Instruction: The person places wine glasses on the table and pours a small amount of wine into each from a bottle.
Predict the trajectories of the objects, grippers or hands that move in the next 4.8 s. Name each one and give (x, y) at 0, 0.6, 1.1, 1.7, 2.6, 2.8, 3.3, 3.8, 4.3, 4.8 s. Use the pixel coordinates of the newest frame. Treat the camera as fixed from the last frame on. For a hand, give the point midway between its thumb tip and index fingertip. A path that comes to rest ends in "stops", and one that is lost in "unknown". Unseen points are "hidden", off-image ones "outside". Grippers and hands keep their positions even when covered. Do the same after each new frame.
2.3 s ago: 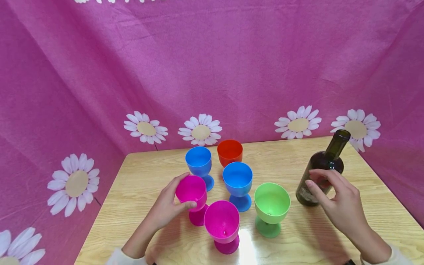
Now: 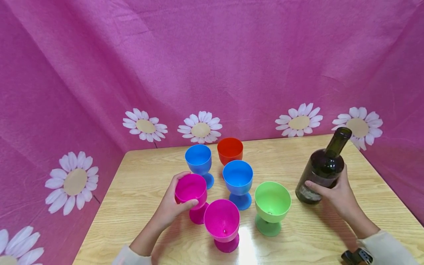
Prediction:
dark green wine bottle: (323, 166) (320, 166) (313, 160) (293, 154) (261, 154) (257, 155) (254, 157) (254, 159) stops
right hand: (316, 166) (314, 165) (306, 159) (290, 154) (263, 154) (260, 155) (254, 155) (252, 158) (250, 161) (248, 163)

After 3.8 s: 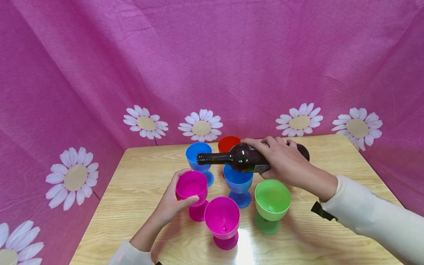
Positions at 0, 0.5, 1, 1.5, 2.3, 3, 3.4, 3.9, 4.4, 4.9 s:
right hand: (253, 156) (251, 160) (249, 161) stops

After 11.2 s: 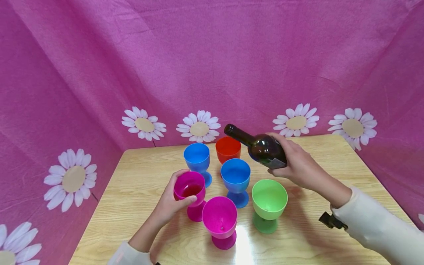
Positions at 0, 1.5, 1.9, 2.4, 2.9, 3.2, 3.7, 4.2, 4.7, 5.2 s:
dark green wine bottle: (266, 151) (282, 158) stops
left hand: (197, 181) (196, 181) (196, 181) (196, 180) (193, 177) (191, 176) (223, 205) (229, 206) stops
right hand: (267, 153) (279, 157) (280, 158) stops

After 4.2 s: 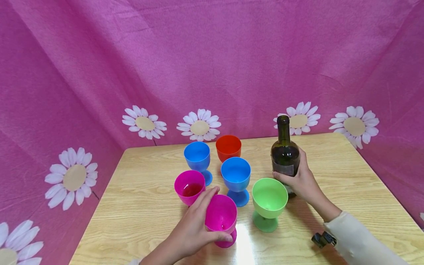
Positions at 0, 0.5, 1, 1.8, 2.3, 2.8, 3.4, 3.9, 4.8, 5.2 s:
dark green wine bottle: (285, 157) (285, 157) (285, 158) (283, 156) (283, 153) (282, 154) (285, 161) (285, 168) (285, 175) (285, 175)
right hand: (283, 157) (283, 157) (283, 157) (282, 156) (282, 154) (284, 154) (282, 160) (281, 168) (280, 175) (280, 175)

